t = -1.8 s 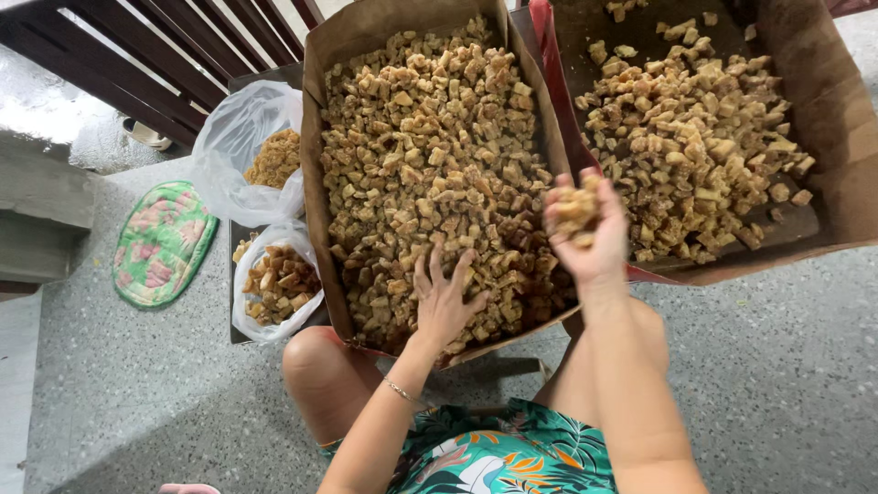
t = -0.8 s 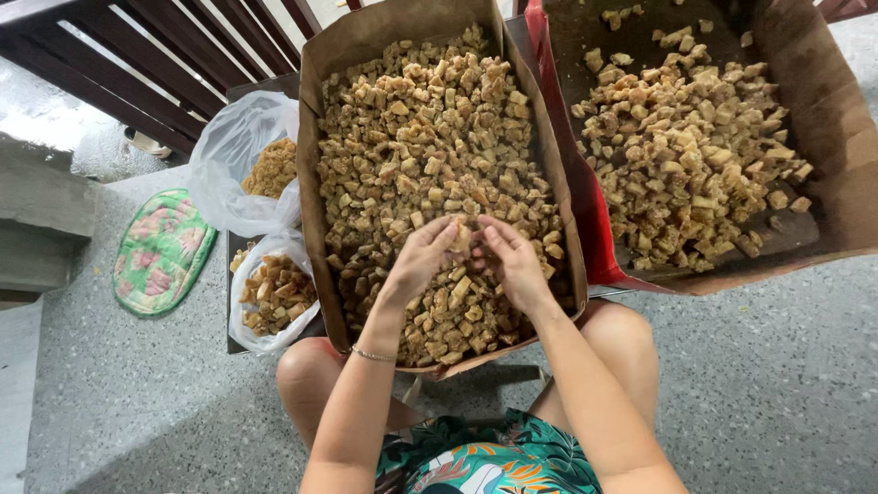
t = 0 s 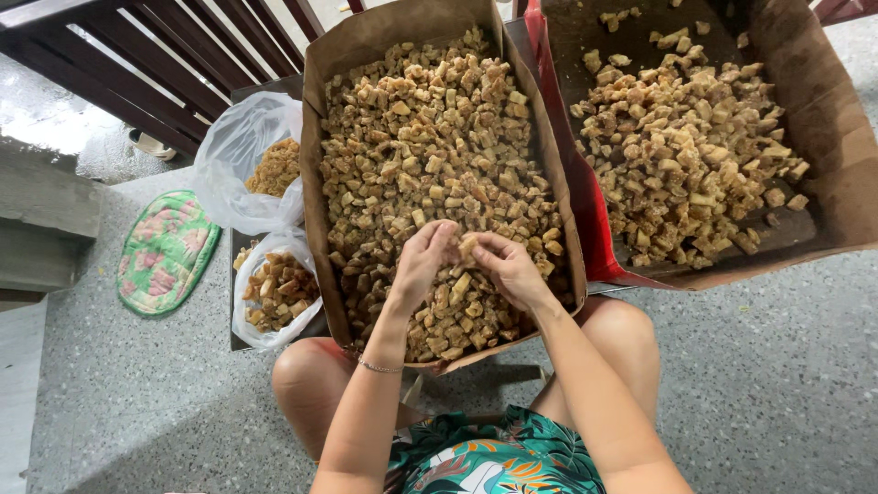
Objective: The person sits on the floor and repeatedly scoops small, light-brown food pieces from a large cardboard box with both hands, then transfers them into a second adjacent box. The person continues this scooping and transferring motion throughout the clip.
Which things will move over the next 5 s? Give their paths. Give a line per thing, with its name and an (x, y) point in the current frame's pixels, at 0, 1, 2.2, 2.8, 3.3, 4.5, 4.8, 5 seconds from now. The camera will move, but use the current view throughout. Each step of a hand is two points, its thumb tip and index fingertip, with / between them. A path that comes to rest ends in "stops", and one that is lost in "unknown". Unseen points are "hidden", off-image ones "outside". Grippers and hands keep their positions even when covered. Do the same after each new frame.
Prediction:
handful of light-brown food pieces: (466, 247) (494, 255) (483, 257) (491, 255) (529, 235) (507, 247) stops
left hand: (447, 228)/(460, 226) (488, 254)/(499, 227) (461, 274)/(490, 218) (466, 253)/(477, 221) (475, 254)/(458, 220) (472, 252)/(493, 212) (485, 254)/(509, 208) (481, 261)/(507, 213)
right hand: (477, 249)/(465, 237) (507, 227)/(494, 233) (508, 222)/(481, 228) (519, 218)/(483, 218) (557, 211)/(534, 203) (547, 219)/(496, 211) stops

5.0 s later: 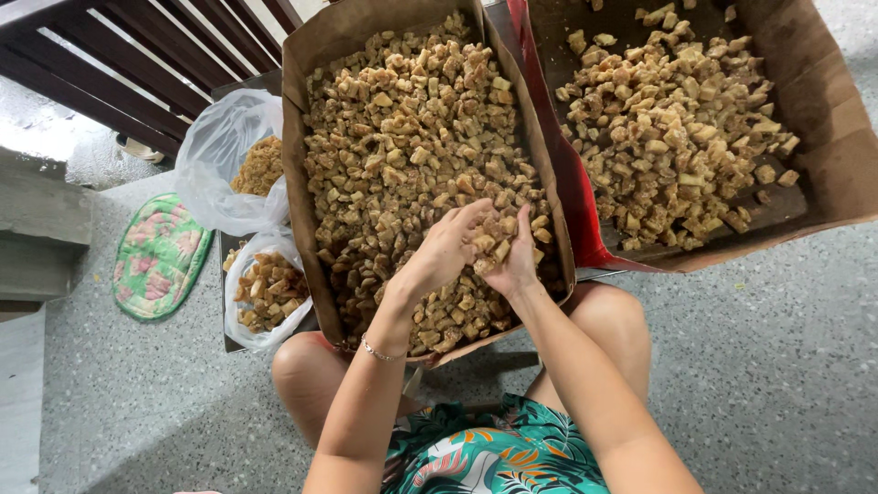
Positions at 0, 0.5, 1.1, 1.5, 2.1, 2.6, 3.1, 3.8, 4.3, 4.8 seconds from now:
handful of light-brown food pieces: (492, 240) (493, 236) (520, 222) (509, 227) (500, 226) (496, 229) (498, 229) (585, 191) hidden hidden
left hand: (466, 251)/(491, 202) (449, 221)/(454, 187) (421, 244)/(421, 208) (423, 247)/(424, 212) (413, 217)/(419, 209) (451, 221)/(467, 194) (456, 212)/(457, 183) (471, 279)/(444, 243) (468, 279)/(442, 246) (469, 290)/(442, 256)
right hand: (529, 203)/(478, 205) (538, 205)/(486, 201) (561, 198)/(526, 187) (549, 202)/(511, 193) (541, 199)/(497, 188) (537, 201)/(491, 192) (540, 201)/(490, 189) (627, 160)/(590, 170) (643, 152)/(709, 100) (579, 105)/(620, 64)

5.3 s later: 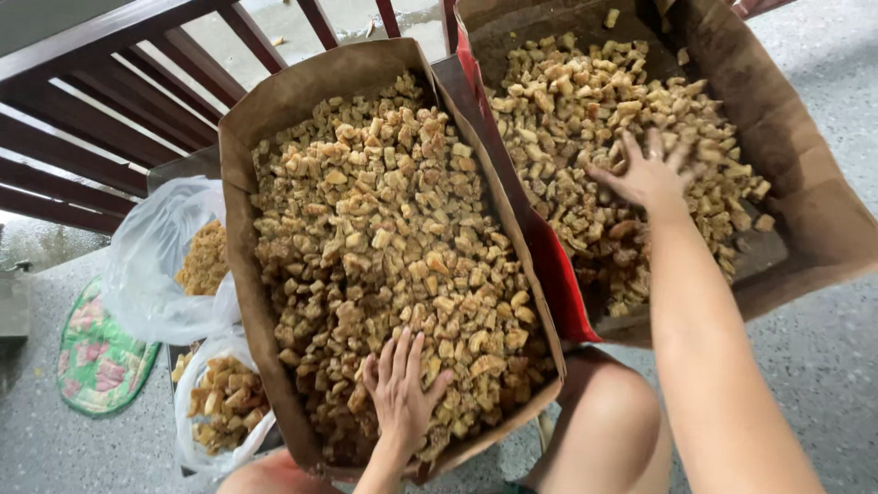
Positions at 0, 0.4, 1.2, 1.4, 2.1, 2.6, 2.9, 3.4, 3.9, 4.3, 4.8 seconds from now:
handful of light-brown food pieces: hidden hidden hidden hidden (399, 340) (433, 342) (445, 347) (440, 350) (422, 358) (431, 357) (443, 360)
left hand: (451, 373)/(418, 337) (446, 351)/(427, 316) (477, 352)/(463, 300) (445, 369)/(430, 311) (397, 360)/(390, 326) (397, 316)/(402, 292) (428, 373)/(433, 341) (417, 369)/(417, 334) (402, 345)/(407, 328) (390, 339)/(406, 329) (410, 310)/(436, 301)
right hand: (587, 166)/(626, 131) (592, 179)/(621, 141) (528, 252)/(526, 242) (507, 266)/(505, 256) (462, 308)/(431, 317) (480, 301)/(425, 303) (484, 302)/(427, 310) (463, 308)/(433, 316) (430, 344)/(416, 343) (448, 326)/(427, 323) (482, 304)/(423, 315)

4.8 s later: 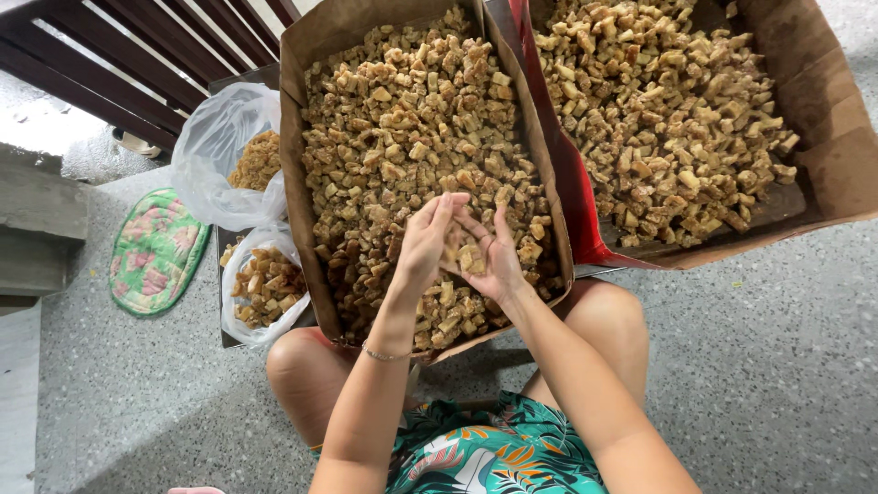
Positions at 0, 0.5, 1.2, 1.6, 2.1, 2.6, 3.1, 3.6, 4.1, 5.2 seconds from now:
handful of light-brown food pieces: (466, 254) (471, 243) (476, 251) (492, 232) (486, 238) (476, 245) (471, 248) (502, 229) (458, 251) (473, 241)
left hand: (446, 200)/(467, 200) (446, 203)/(456, 194) (465, 238)/(474, 229) (422, 230)/(404, 200) (415, 248)/(419, 238) (459, 205)/(474, 200) (445, 192)/(464, 173) (425, 243)/(438, 228) (448, 239)/(452, 219) (440, 219)/(453, 204)
right hand: (506, 207)/(454, 215) (499, 208)/(459, 206) (511, 205)/(464, 204) (511, 203)/(497, 198) (500, 208)/(490, 208) (503, 203)/(466, 222) (490, 205)/(460, 210) (516, 202)/(502, 195) (463, 230)/(454, 227) (493, 208)/(469, 210)

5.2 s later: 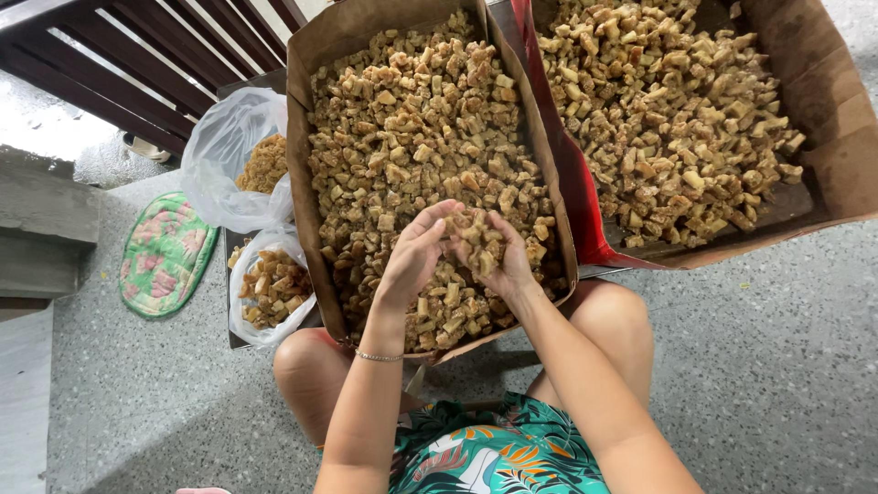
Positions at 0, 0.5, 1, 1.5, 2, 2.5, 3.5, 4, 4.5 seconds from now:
handful of light-brown food pieces: (475, 243) (475, 252) (474, 251) (488, 236) (503, 230) (511, 220) hidden hidden hidden
left hand: (442, 221)/(455, 206) (470, 220)/(475, 216) (463, 217)/(473, 215) (472, 224)/(474, 200) (486, 244)/(485, 221) (385, 231)/(372, 215) (421, 265)/(398, 243) (470, 218)/(473, 202) (453, 212)/(467, 214)
right hand: (495, 210)/(471, 212) (492, 212)/(465, 218) (481, 218)/(468, 213) (511, 207)/(481, 202) (519, 206)/(488, 205) (532, 191)/(512, 190) (471, 221)/(466, 212) (504, 212)/(467, 218) (500, 208)/(462, 208)

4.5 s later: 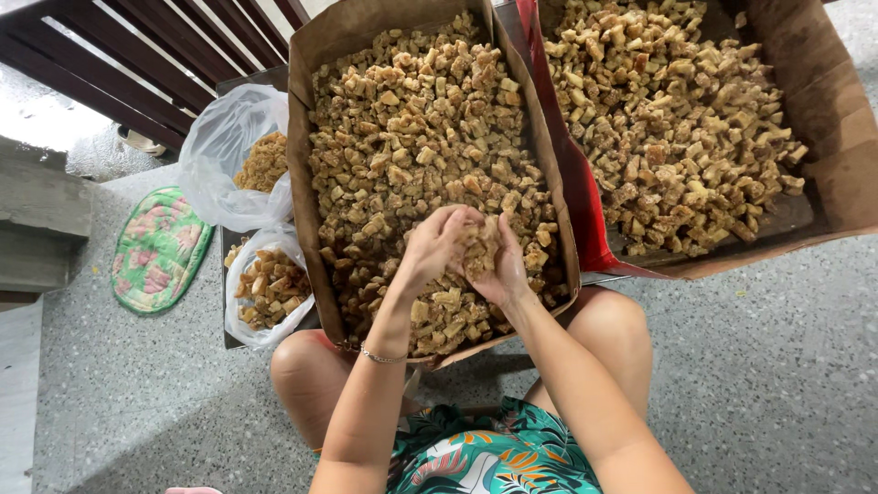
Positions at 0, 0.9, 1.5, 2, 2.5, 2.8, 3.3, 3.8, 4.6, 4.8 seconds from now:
handful of light-brown food pieces: (479, 247) (496, 244) (474, 258) (483, 252) (486, 255) (488, 251) (507, 236) (505, 237) (494, 247) (497, 249)
left hand: (460, 217)/(473, 218) (433, 247)/(429, 225) (460, 232)/(464, 270) (452, 229)/(460, 215) (475, 246)/(483, 230) (472, 237)/(484, 213) (467, 245)/(448, 216) (430, 256)/(421, 243) (470, 234)/(491, 191) (471, 239)/(495, 202)
right hand: (506, 213)/(468, 212) (511, 214)/(503, 215) (492, 222)/(458, 225) (504, 220)/(467, 213) (504, 222)/(468, 219) (521, 216)/(479, 215) (528, 211)/(511, 204) (535, 210)/(509, 197) (519, 213)/(487, 208) (520, 213)/(488, 207)

